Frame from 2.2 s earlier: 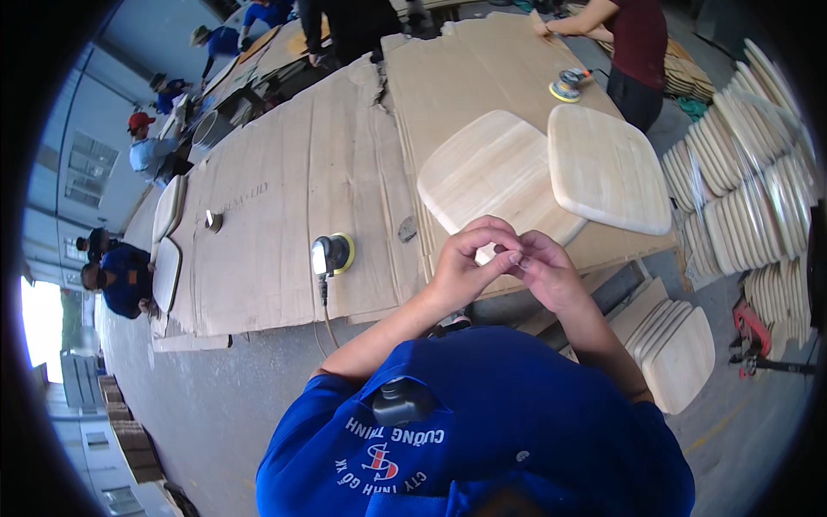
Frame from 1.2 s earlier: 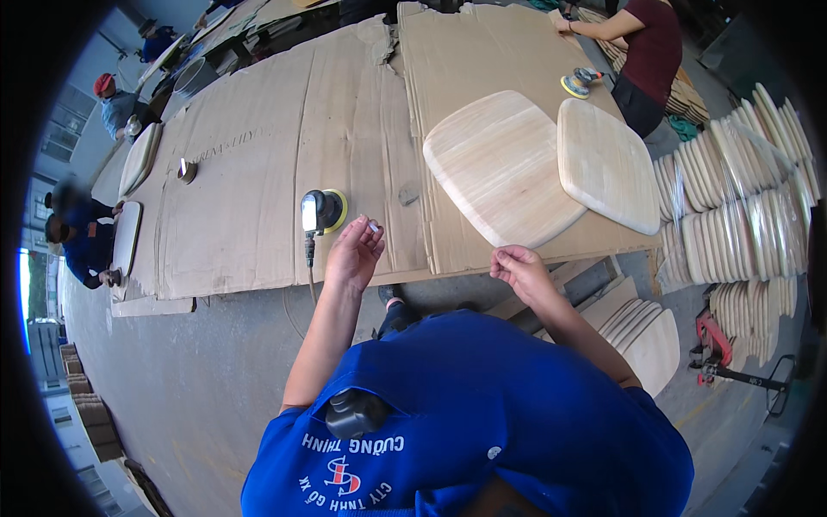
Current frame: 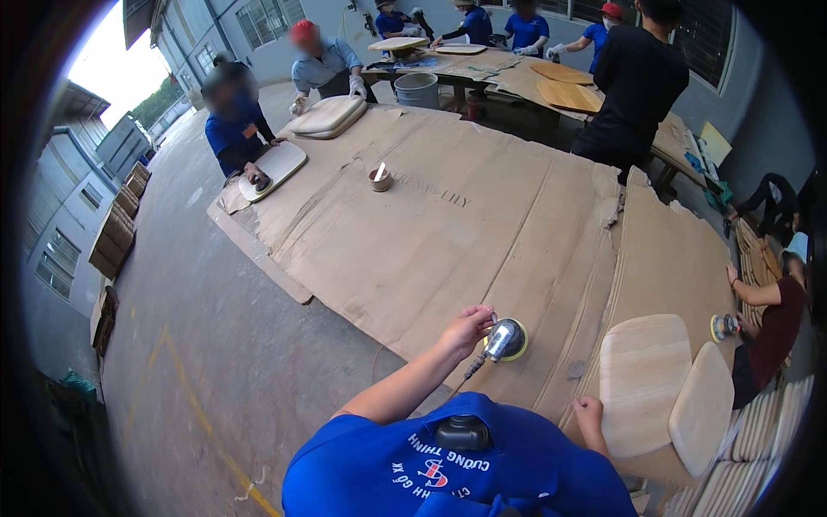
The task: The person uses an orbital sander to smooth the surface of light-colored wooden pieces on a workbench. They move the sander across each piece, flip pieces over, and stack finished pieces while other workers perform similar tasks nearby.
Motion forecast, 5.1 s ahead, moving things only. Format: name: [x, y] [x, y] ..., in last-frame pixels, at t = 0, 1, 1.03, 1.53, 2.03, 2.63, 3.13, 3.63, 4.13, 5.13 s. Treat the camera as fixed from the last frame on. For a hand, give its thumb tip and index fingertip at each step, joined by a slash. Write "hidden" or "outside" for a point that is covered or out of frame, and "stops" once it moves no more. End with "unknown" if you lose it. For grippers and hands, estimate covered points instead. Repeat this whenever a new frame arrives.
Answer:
small white glue bottle: hidden [731, 271] [731, 271] [731, 271] [731, 271] [731, 271] [731, 308] [732, 301] [473, 389] [260, 365]
small clear glue nozzle cap: [494, 318] [486, 312] [487, 310] [485, 309] [482, 318] [458, 337] [468, 332] [485, 325] [420, 356] [257, 350]
left hand: [488, 307]/[490, 311] [482, 299]/[485, 303] [481, 298]/[484, 302] [479, 295]/[482, 300] [476, 301]/[479, 304] [451, 325]/[455, 329] [460, 319]/[463, 323] [478, 314]/[479, 315] [405, 349]/[409, 346] [249, 346]/[253, 344]
right hand: [574, 399]/[575, 405] [687, 421]/[697, 358] [680, 418]/[698, 360] [678, 374]/[680, 359] [703, 320]/[700, 321] [704, 301]/[706, 301] [707, 307]/[721, 303] [714, 300]/[715, 298] [466, 385]/[465, 376] [277, 369]/[281, 363]

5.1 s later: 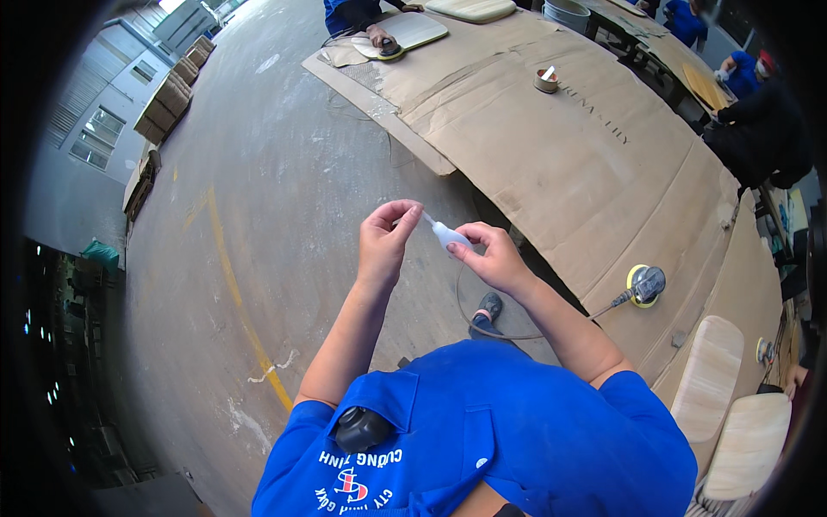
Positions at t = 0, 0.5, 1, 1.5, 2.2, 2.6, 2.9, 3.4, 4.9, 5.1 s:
light wooden seat panel: [707, 377] [707, 377] [707, 377] [707, 377] [707, 377] [707, 377] [707, 377] [705, 381] [740, 364] [731, 292]
small white glue bottle: [451, 238] [498, 147] [508, 109] [558, 85] [549, 79] stops
small clear glue nozzle cap: [426, 216] [479, 132] [508, 101] [572, 83] hidden hidden hidden hidden hidden hidden
left hand: [417, 208]/[419, 207] [475, 125]/[476, 128] [509, 95]/[512, 100] [461, 119]/[462, 119] [473, 112]/[475, 113] [583, 158]/[585, 161] [690, 274]/[685, 269] [707, 344]/[706, 315] [741, 292]/[740, 274] [706, 211]/[709, 187]
right hand: [449, 249]/[450, 241] [500, 148]/[489, 157] [511, 116]/[502, 120] [552, 92]/[558, 97] [624, 227]/[622, 229] [669, 398]/[666, 400] [664, 436]/[654, 449] [664, 425]/[653, 444] [676, 451]/[675, 454] [707, 384]/[715, 388]

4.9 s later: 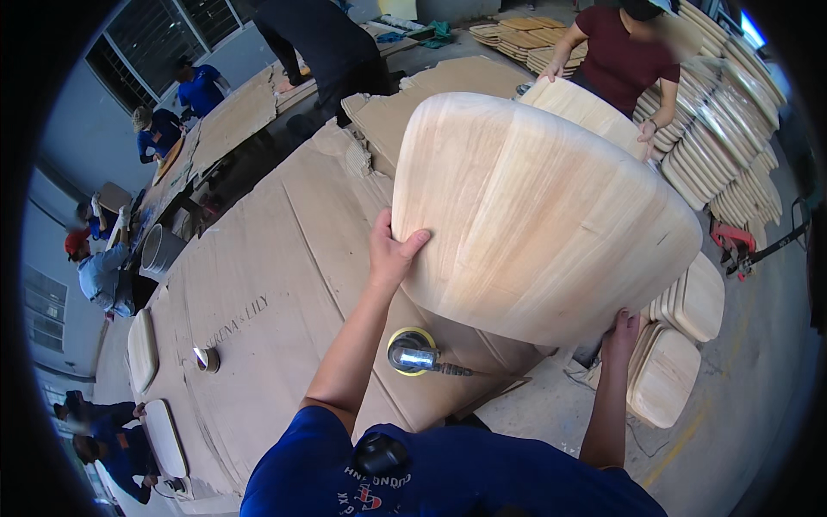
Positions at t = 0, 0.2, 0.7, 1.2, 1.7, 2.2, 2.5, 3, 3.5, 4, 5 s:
light wooden seat panel: [536, 217] [428, 254] [280, 370] [288, 404] [315, 401] stops
orbital sander with yellow pad: [412, 352] [412, 352] [412, 352] [412, 352] [416, 345] [370, 417] [321, 408] [323, 415] [318, 425] [319, 431] [281, 429]
left hand: [430, 233]/[409, 212] [312, 305]/[289, 272] [222, 427]/[214, 413] [231, 453]/[235, 439] [296, 465]/[282, 463] [324, 432]/[303, 420] [296, 448]/[275, 442] [296, 448]/[276, 443] [296, 447]/[275, 442] [296, 446]/[276, 441] [286, 470]/[278, 465]
right hand: [621, 307]/[625, 294] [548, 281]/[557, 258] [358, 337]/[356, 320] [365, 369]/[348, 352] [430, 352]/[414, 318] [391, 416]/[360, 413] [336, 404]/[312, 398] [340, 413]/[313, 405] [333, 421]/[311, 419] [333, 427]/[313, 427] [289, 427]/[275, 423]

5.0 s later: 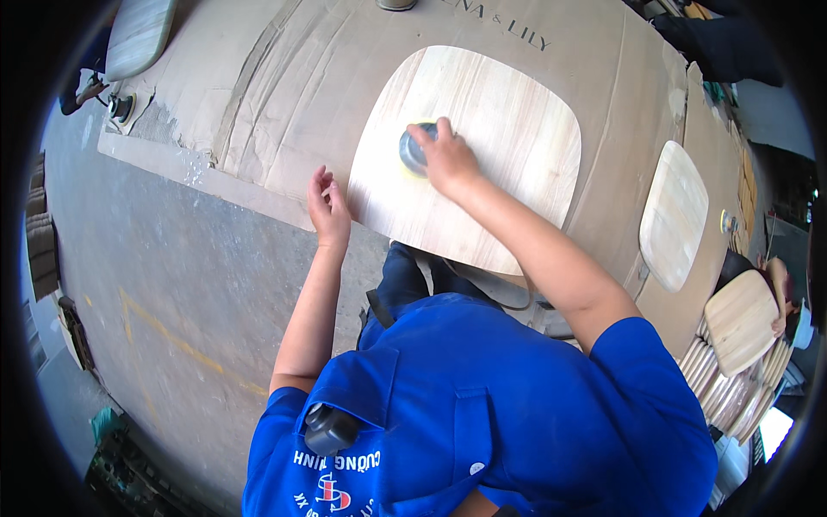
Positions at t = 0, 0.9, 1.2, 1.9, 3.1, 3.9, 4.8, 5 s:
orbital sander with yellow pad: [423, 149] [390, 114] [384, 109] [369, 214] [570, 119] [465, 69] [527, 253] [499, 260]
left hand: [336, 185]/[328, 170] [372, 230]/[345, 209] [373, 230]/[346, 209] [309, 219]/[306, 213] [362, 213]/[343, 195] [362, 214]/[344, 196] [353, 208]/[335, 195] [352, 208]/[335, 194]
right hand: [429, 155]/[411, 131] [395, 118]/[379, 100] [387, 112]/[370, 96] [367, 230]/[341, 217] [563, 127]/[575, 96] [466, 79]/[449, 45] [526, 265]/[507, 240] [496, 264]/[472, 249]

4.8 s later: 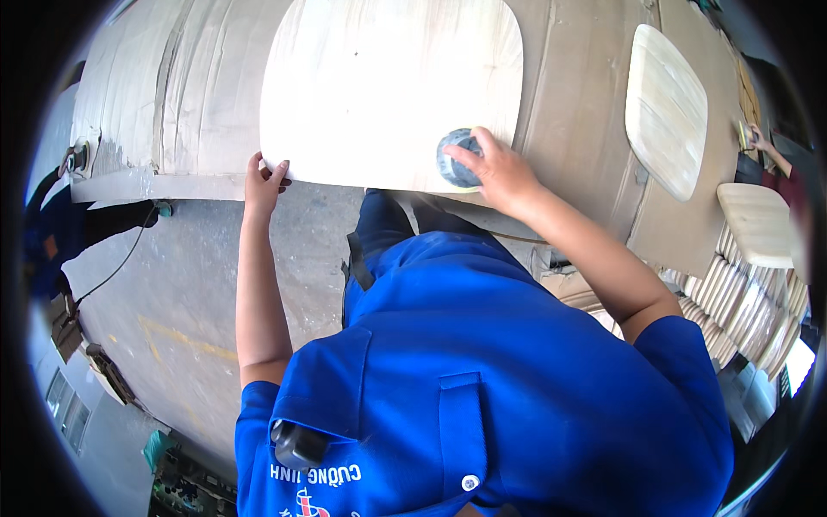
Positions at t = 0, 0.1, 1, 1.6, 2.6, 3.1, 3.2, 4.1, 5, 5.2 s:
light wooden seat panel: [392, 85] [392, 85] [392, 85] [395, 76] [174, 102] stops
orbital sander with yellow pad: [463, 158] [426, 173] [583, 123] [561, 96] [569, 96] stops
left hand: [285, 161]/[270, 153] [285, 161]/[269, 153] [287, 160]/[268, 152] [305, 121]/[280, 128] [152, 125]/[139, 129] [410, 35]/[442, 6] [580, 77]/[595, 42] [701, 185]/[721, 178] [693, 138]/[713, 142] [692, 142]/[706, 144]
right hand: [482, 175]/[446, 150] [441, 180]/[406, 168] [575, 132]/[592, 98] [551, 103]/[564, 71] [230, 120]/[237, 93] [519, 78]/outside [630, 141]/[653, 29] [716, 213]/[801, 202] [700, 184]/[792, 162] [694, 178]/[796, 178]

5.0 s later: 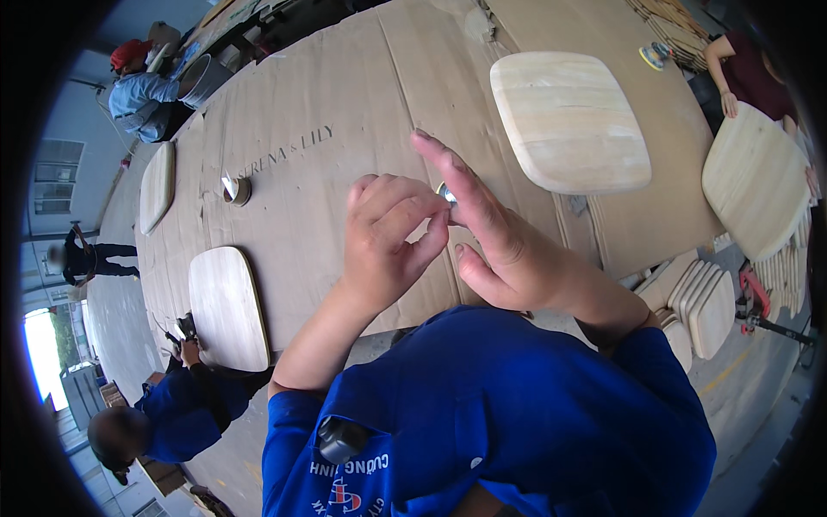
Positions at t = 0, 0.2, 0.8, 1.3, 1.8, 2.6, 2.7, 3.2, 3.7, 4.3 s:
left hand: [442, 215]/[440, 209] [447, 217]/[446, 212] [454, 210]/[453, 200] [451, 212]/[456, 203] [467, 231]/[477, 220] [473, 274]/[476, 268] [473, 273]/[478, 264] [467, 279]/[475, 273] [468, 280]/[470, 274] [409, 274]/[410, 269]
right hand: [459, 250]/[426, 163] [464, 244]/[440, 170] [467, 244]/[461, 164] [452, 239]/[415, 206] [480, 250]/[462, 144] [497, 270]/[449, 175] [500, 265]/[450, 172] [500, 274]/[446, 183] [495, 270]/[437, 186] [407, 284]/[377, 203]

